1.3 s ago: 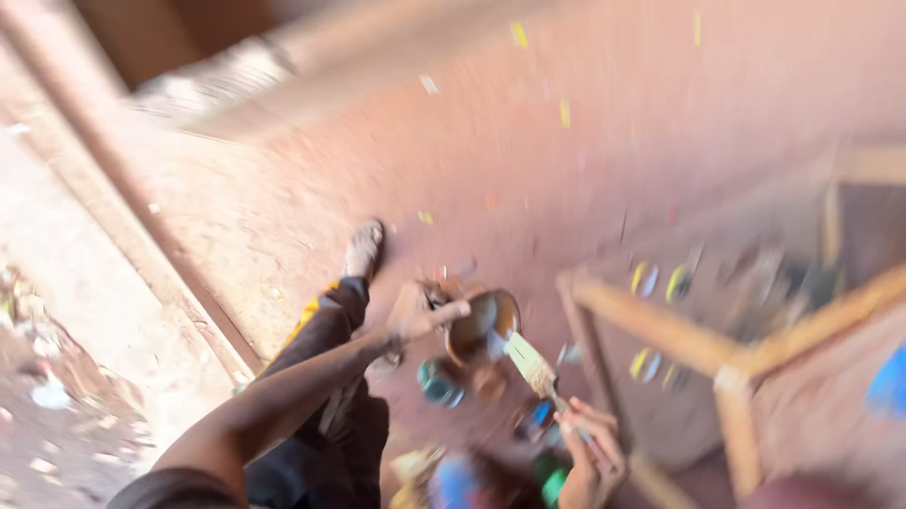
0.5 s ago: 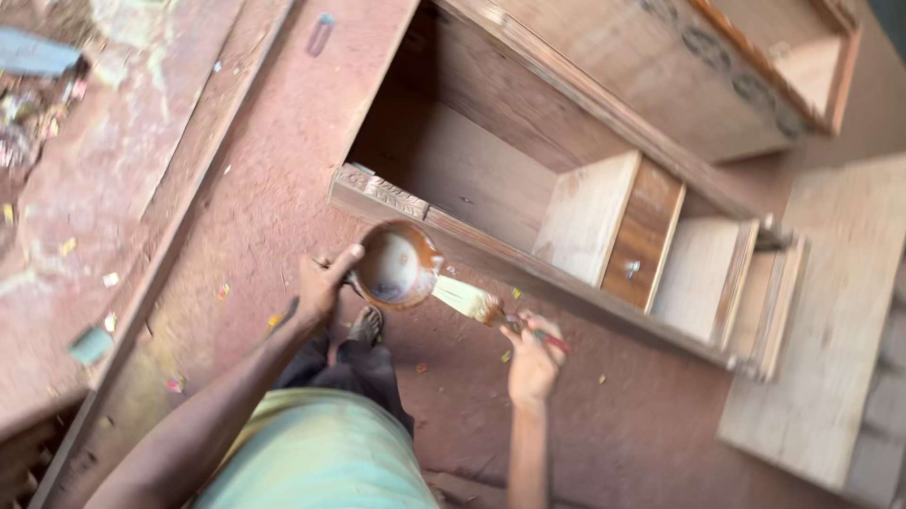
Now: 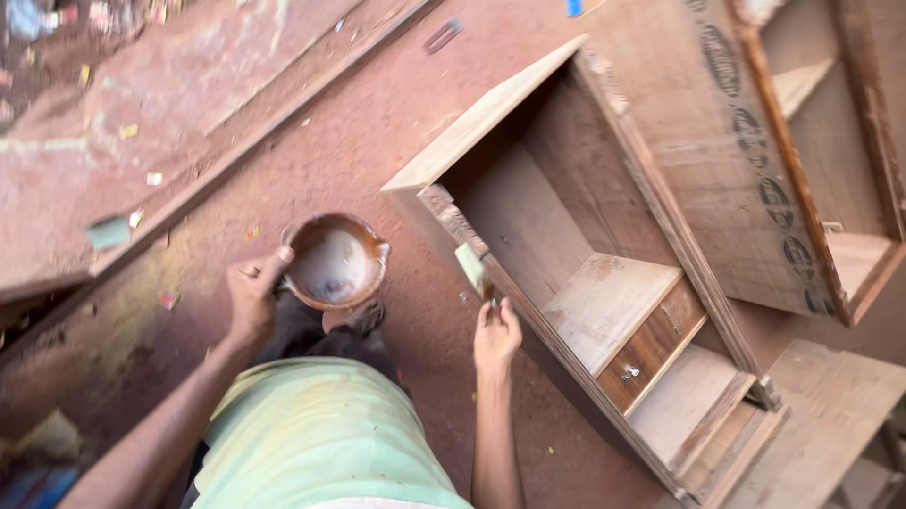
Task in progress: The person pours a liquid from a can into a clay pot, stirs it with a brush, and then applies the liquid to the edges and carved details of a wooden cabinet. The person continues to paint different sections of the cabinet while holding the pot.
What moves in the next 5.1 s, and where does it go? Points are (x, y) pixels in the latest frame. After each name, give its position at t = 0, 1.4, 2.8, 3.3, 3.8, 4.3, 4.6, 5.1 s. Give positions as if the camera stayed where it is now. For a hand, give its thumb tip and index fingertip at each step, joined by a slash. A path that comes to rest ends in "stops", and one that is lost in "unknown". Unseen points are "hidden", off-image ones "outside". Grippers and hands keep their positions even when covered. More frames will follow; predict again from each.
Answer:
brown clay pot: (334, 262) (309, 304) (317, 294) (304, 303) (329, 287) (350, 284) stops
red-handled paintbrush: (483, 284) (468, 207) (482, 185) (509, 238) (475, 193) (498, 249) (495, 249) (485, 240)
left hand: (283, 255)/(280, 287) (255, 333)/(279, 360) (262, 324)/(283, 356) (253, 329)/(276, 365) (283, 308)/(293, 350) (302, 306)/(306, 344) (305, 306)/(314, 341) (308, 311)/(318, 344)
right hand: (506, 311)/(505, 306) (478, 202)/(474, 199) (492, 180)/(491, 178) (525, 233)/(518, 226) (489, 195)/(489, 192) (512, 257)/(513, 249) (506, 254)/(505, 246) (495, 240)/(494, 237)

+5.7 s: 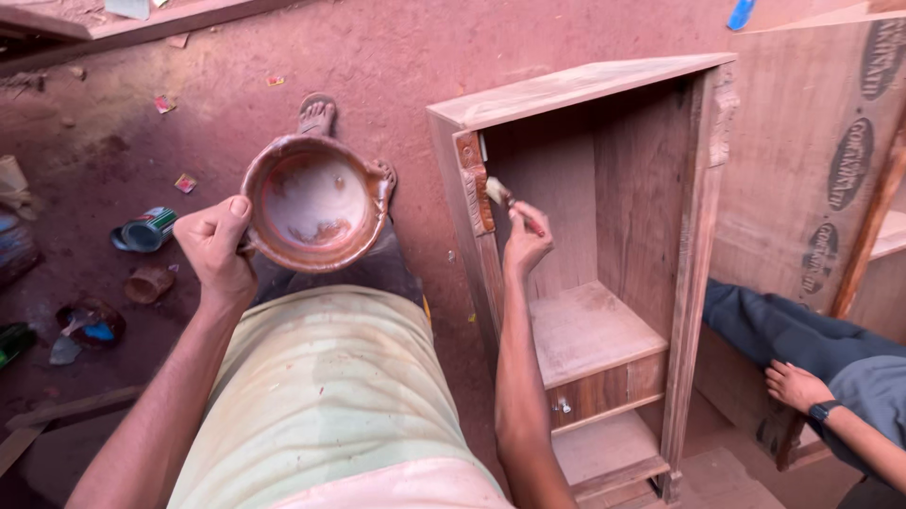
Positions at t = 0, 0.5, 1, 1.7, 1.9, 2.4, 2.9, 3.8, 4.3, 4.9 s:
brown clay pot: (316, 204) (317, 207) (306, 201) (293, 201) (288, 199) (294, 207) (295, 207) (297, 211) (310, 202) (318, 208)
red-handled paintbrush: (508, 202) (504, 188) (488, 178) (488, 154) (487, 156) (493, 148) (486, 165) (490, 203) (489, 210) (491, 212)
left hand: (235, 196)/(236, 235) (243, 200)/(238, 238) (228, 196)/(230, 237) (217, 207)/(225, 245) (208, 205)/(219, 245) (217, 208)/(225, 247) (218, 208)/(225, 249) (220, 216)/(228, 254) (235, 202)/(237, 242) (245, 209)/(245, 249)
right hand: (511, 206)/(516, 198) (504, 195)/(507, 187) (492, 185)/(492, 175) (495, 164)/(495, 156) (494, 166)/(494, 158) (502, 160)/(504, 152) (496, 174)/(495, 167) (500, 211)/(497, 209) (495, 220)/(495, 212) (498, 228)/(491, 224)

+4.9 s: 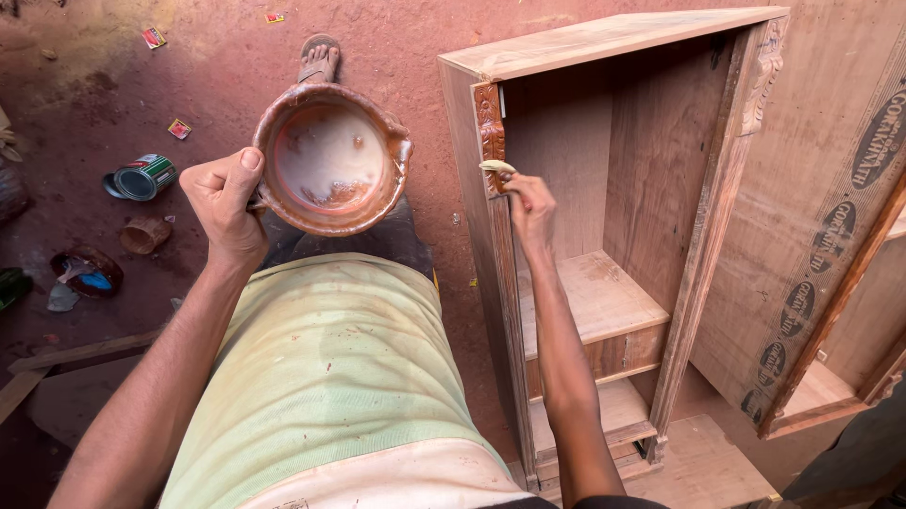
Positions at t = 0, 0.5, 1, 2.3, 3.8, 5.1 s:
brown clay pot: (330, 160) (333, 168) (332, 166) (368, 181) (371, 175) (360, 171)
red-handled paintbrush: (507, 174) (507, 188) (508, 193) (528, 219) (524, 165) (545, 105)
left hand: (249, 157)/(249, 202) (257, 161)/(255, 206) (258, 164)/(262, 205) (295, 165)/(286, 203) (298, 163)/(295, 202) (296, 148)/(281, 187)
right hand: (514, 191)/(507, 187) (517, 205)/(508, 201) (522, 214)/(514, 208) (528, 227)/(532, 226) (533, 176)/(539, 172) (558, 106)/(564, 107)

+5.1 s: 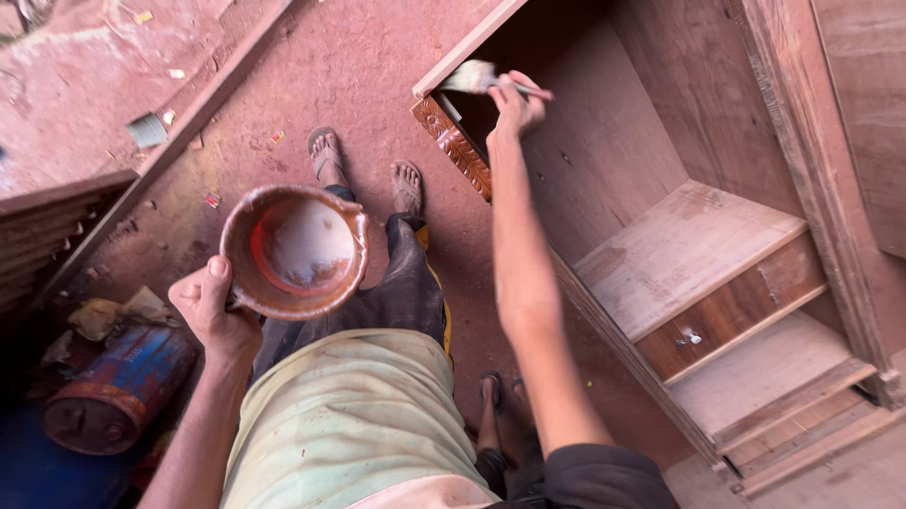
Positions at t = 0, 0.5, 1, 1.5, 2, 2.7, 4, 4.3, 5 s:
brown clay pot: (294, 253) (296, 240) (287, 231) (277, 234) (282, 234) (339, 230) (405, 201) (379, 88) outside
red-handled paintbrush: (495, 83) (489, 111) (444, 91) (456, 101) (451, 131) (601, 309) (660, 236) (374, 97) outside
left hand: (217, 265)/(233, 299) (214, 250)/(231, 284) (206, 249)/(229, 282) (202, 260)/(226, 294) (206, 259)/(230, 293) (265, 232)/(265, 272) (331, 183)/(328, 217) outside/(265, 11) outside
right hand: (508, 76)/(516, 73) (499, 113)/(504, 107) (447, 102)/(444, 94) (459, 112)/(450, 109) (463, 136)/(455, 129) (590, 281)/(594, 280) (726, 239)/(724, 236) outside unknown

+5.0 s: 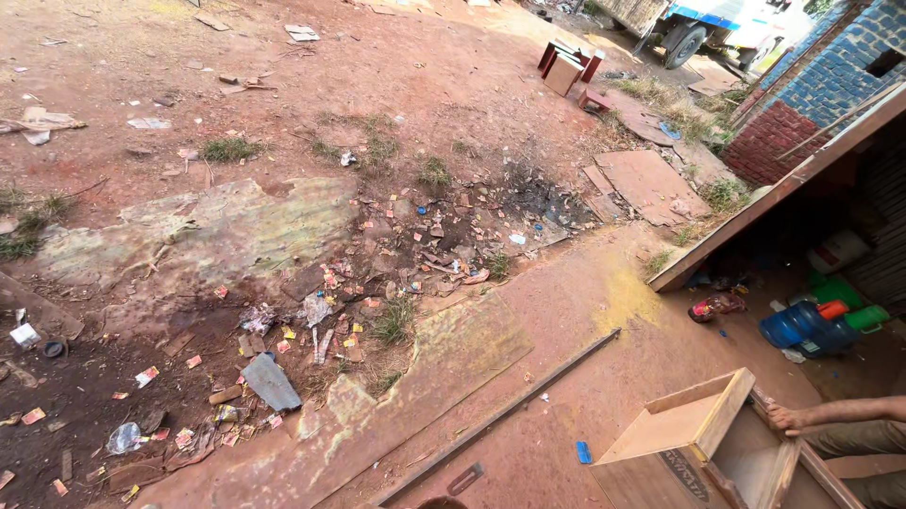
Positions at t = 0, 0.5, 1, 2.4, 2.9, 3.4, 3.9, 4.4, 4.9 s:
brown clay pot: (440, 503) (446, 506) (462, 487) (601, 469) stops
left hand: (397, 487)/(390, 500) (430, 470)/(429, 476) (458, 456)/(462, 458) (583, 440)/(575, 457) (585, 436)/(577, 453) (586, 434)/(574, 452) (590, 439)/(579, 458) stops

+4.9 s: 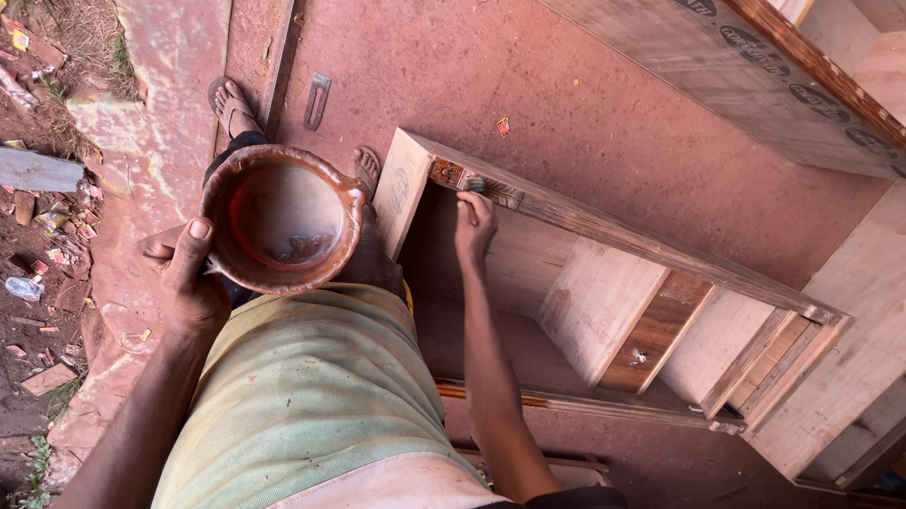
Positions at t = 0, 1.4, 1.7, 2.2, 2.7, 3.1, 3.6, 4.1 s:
red-handled paintbrush: (474, 188) (511, 208) (510, 211) (532, 219) (563, 224) (536, 226) (542, 226) (526, 229)
right hand: (470, 205)/(469, 198) (523, 214)/(524, 210) (522, 217)/(522, 212) (536, 221)/(536, 214) (561, 228)/(563, 220) (542, 232)/(544, 225) (542, 228)/(544, 223) (520, 241)/(521, 230)

